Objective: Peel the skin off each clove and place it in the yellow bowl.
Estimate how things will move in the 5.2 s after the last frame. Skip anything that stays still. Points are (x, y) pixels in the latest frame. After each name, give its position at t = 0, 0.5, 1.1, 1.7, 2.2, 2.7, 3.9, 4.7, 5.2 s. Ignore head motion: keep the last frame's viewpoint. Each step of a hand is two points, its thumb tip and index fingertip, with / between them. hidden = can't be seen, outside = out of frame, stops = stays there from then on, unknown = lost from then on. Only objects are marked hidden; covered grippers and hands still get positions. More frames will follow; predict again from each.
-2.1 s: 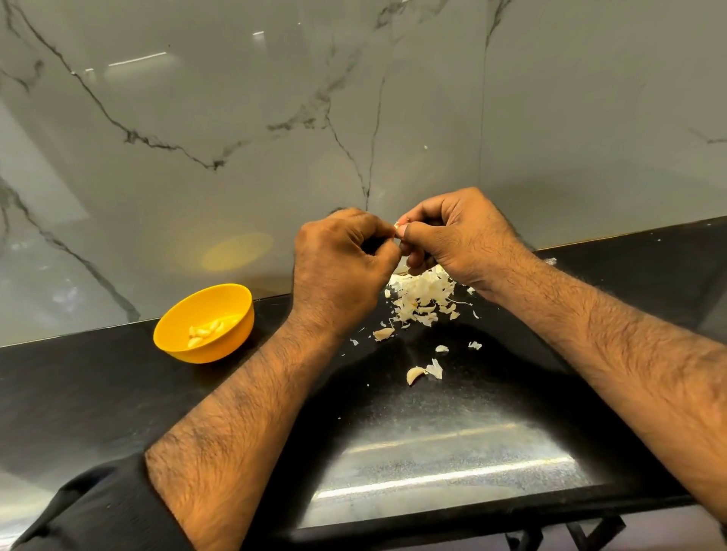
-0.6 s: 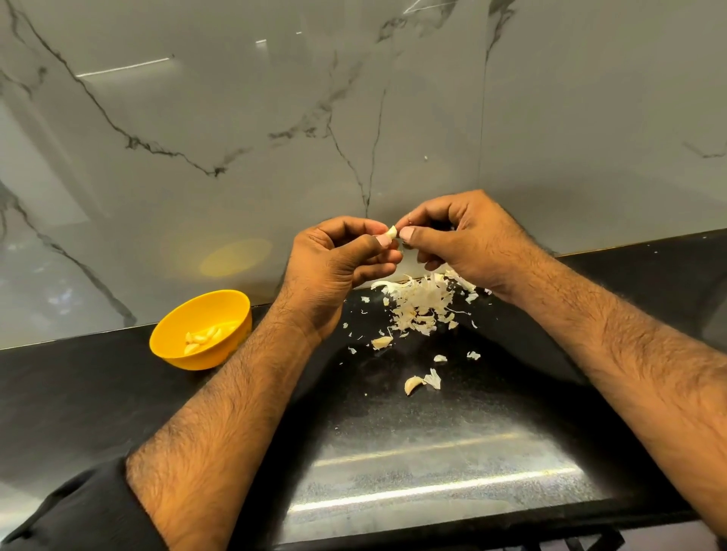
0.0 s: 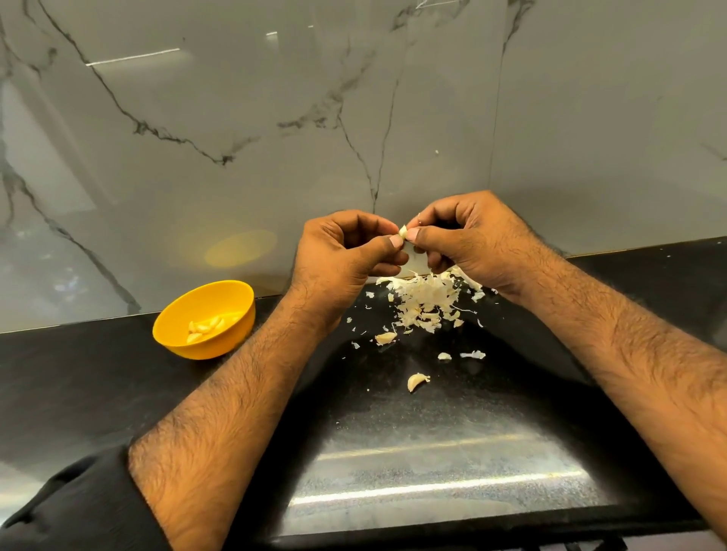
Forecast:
left hand: (393, 244)/(389, 236) (395, 249)/(392, 235) (399, 247)/(396, 238) (399, 251)/(395, 248) (392, 245)/(386, 237) (394, 252)/(389, 240) (395, 244)/(390, 231) (395, 240)/(381, 228) (378, 236)/(369, 239)
right hand: (411, 232)/(410, 236) (411, 237)/(409, 241) (412, 237)/(408, 244) (408, 242)/(409, 248) (425, 264)/(429, 252) (413, 235)/(415, 234) (420, 248)/(418, 238) (413, 234)/(410, 233) (415, 261)/(418, 258)

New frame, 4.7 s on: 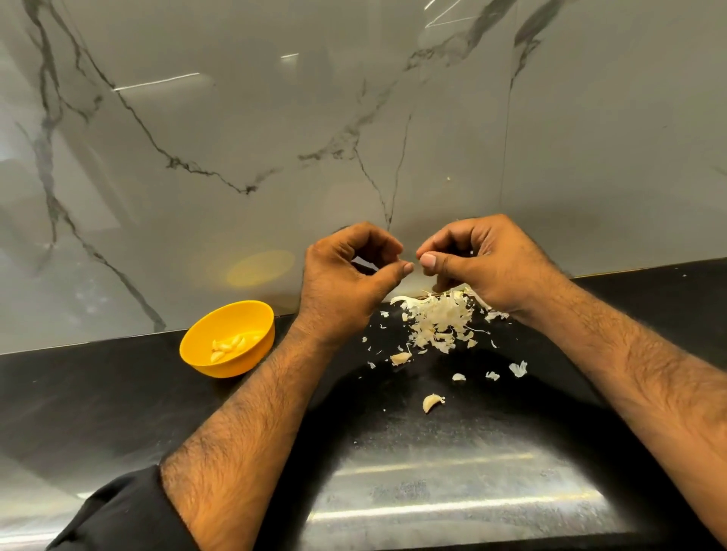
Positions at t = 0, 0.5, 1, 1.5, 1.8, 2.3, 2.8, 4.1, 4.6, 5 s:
curved garlic clove: (431, 401) (431, 401) (431, 401) (431, 401) (431, 401) (431, 401) (431, 403) (434, 237) (438, 240) (435, 250)
left hand: (409, 264)/(396, 253) (393, 259)/(383, 263) (237, 266)/(223, 279) (186, 286)/(173, 298) (308, 270)/(295, 281) (376, 271)/(367, 278) (384, 271)/(374, 278) (431, 252)/(427, 251) (429, 251)/(431, 248) (421, 257)/(427, 258)
right hand: (427, 258)/(423, 257) (428, 283)/(431, 280) (302, 293)/(304, 289) (270, 304)/(247, 306) (373, 309)/(371, 303) (397, 346)/(393, 340) (432, 417)/(420, 403) (446, 244)/(437, 236) (449, 245)/(441, 239) (443, 255)/(441, 246)

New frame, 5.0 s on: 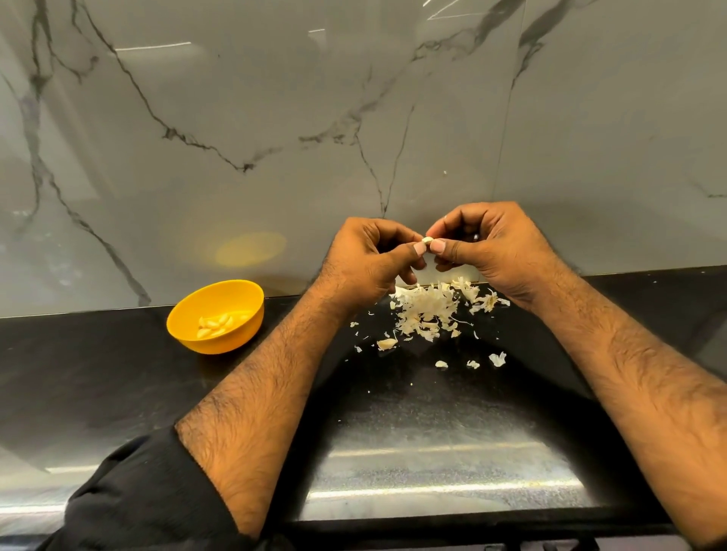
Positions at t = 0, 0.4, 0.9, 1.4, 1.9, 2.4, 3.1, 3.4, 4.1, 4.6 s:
left hand: (414, 248)/(419, 249) (417, 239)/(421, 243) (420, 237)/(420, 239) (416, 242)/(409, 235) (420, 247)/(416, 237) (421, 247)/(423, 241) (414, 253)/(418, 248) (405, 249)/(410, 244) (420, 254)/(416, 243) (421, 257)/(418, 247)
right hand: (435, 247)/(433, 238) (436, 242)/(430, 232) (435, 245)/(430, 237) (432, 242)/(428, 239) (431, 244)/(426, 243) (433, 248)/(431, 249) (437, 254)/(431, 254) (439, 255)/(439, 266) (434, 249)/(430, 249) (432, 248)/(426, 251)

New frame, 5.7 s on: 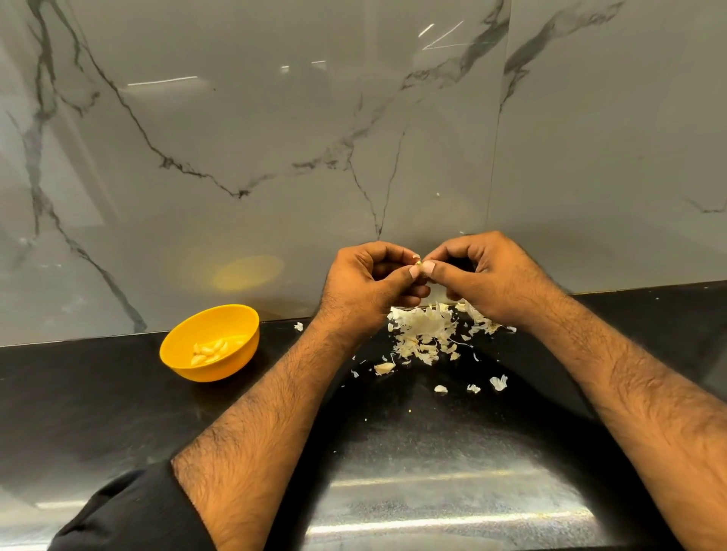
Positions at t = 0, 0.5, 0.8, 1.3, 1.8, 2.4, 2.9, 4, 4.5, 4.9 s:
curved garlic clove: (419, 266) (423, 266) (423, 269) (423, 271) (422, 271) (423, 268) (419, 272) (424, 270) (433, 256) (424, 262)
left hand: (413, 274)/(411, 266) (412, 266)/(413, 271) (412, 271)/(413, 276) (409, 272)/(414, 279) (411, 273)/(413, 282) (417, 270)/(415, 269) (411, 269)/(416, 272) (408, 272)/(413, 278) (411, 279)/(401, 267) (418, 271)/(416, 259)
right hand: (425, 263)/(421, 270) (431, 275)/(425, 262) (430, 276)/(426, 268) (428, 275)/(425, 268) (429, 274)/(422, 266) (428, 273)/(429, 267) (426, 274)/(424, 273) (432, 272)/(425, 276) (440, 261)/(432, 268) (432, 265)/(423, 280)

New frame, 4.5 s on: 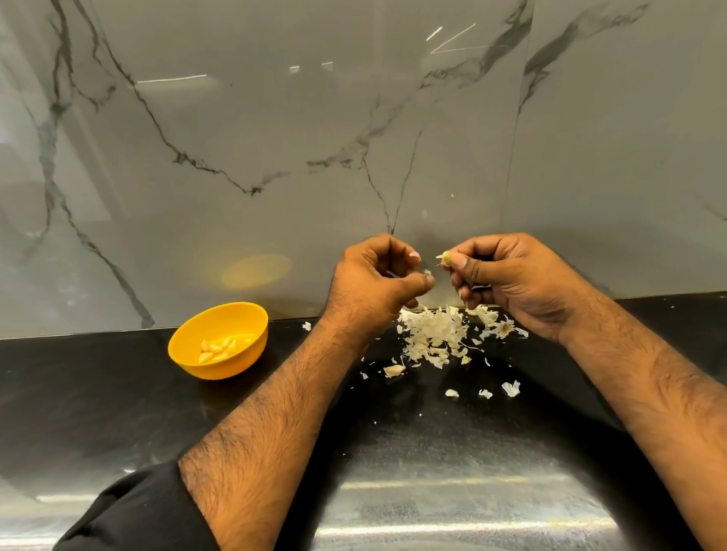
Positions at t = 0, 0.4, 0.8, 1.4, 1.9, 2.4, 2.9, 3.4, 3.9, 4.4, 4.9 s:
curved garlic clove: (446, 258) (436, 264) (434, 266) (435, 272) (420, 259) (430, 272) (430, 279) (436, 270) (435, 270) (435, 280) (437, 283)
left hand: (423, 281)/(413, 269) (431, 272)/(429, 261) (427, 276)/(426, 264) (431, 277)/(431, 265) (411, 263)/(415, 252) (420, 276)/(420, 264) (422, 278)/(425, 273) (422, 279)/(421, 269) (425, 280)/(423, 274) (422, 277)/(425, 281) (428, 276)/(429, 284)
right hand: (454, 263)/(444, 270) (446, 268)/(435, 282) (445, 264)/(437, 273) (442, 271)/(440, 280) (445, 275)/(447, 285) (441, 269)/(435, 271) (437, 278)/(432, 283) (448, 271)/(439, 278) (445, 268)/(439, 271) (444, 275)/(439, 281) (439, 278)/(432, 283)

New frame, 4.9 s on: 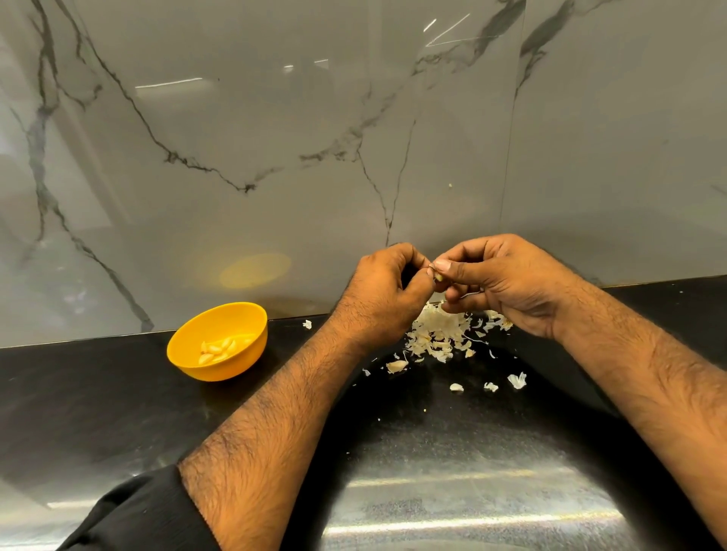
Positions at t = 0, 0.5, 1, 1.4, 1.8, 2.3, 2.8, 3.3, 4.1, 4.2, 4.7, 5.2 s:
curved garlic clove: (437, 275) (440, 272) (439, 275) (439, 263) (429, 263) (432, 269) (429, 267) (427, 262) (433, 268) (430, 270) (418, 253) (427, 260)
left hand: (427, 268)/(429, 277) (428, 266)/(429, 275) (417, 269)/(412, 263) (436, 271)/(433, 267) (422, 263)/(422, 269) (421, 268)/(421, 266) (420, 270)/(421, 265) (417, 270)/(420, 260) (420, 269)/(423, 259) (417, 271)/(422, 264) (409, 262)/(410, 253) (420, 273)/(417, 261)
right hand: (439, 270)/(432, 276) (443, 269)/(436, 263) (454, 279)/(435, 264) (454, 263)/(447, 253) (434, 263)/(427, 263) (437, 266)/(435, 282) (445, 262)/(431, 272) (442, 266)/(431, 270) (446, 268)/(433, 273) (444, 270)/(433, 275) (443, 309)/(455, 303) (443, 266)/(435, 264)

